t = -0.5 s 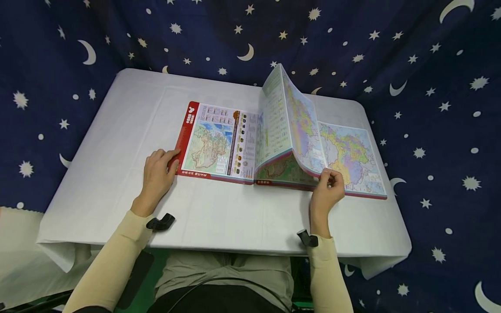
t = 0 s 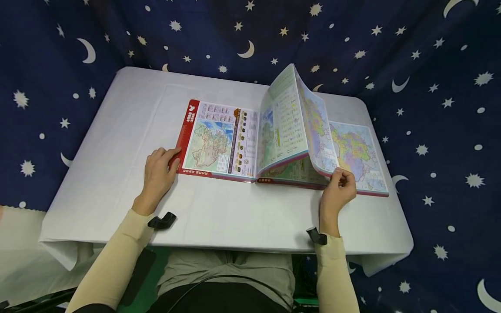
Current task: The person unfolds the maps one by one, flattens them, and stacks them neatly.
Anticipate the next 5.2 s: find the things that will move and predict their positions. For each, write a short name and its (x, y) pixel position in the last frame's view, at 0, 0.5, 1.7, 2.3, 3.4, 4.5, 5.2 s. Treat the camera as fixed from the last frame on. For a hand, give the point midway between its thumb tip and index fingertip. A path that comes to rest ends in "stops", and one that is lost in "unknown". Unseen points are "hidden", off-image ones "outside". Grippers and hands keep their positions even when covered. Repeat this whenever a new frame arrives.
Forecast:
folding map with red border: (282, 129) (284, 130) (290, 137) (290, 142) (287, 147) stops
right hand: (346, 170) (352, 172) (371, 177) (383, 181) (399, 185) stops

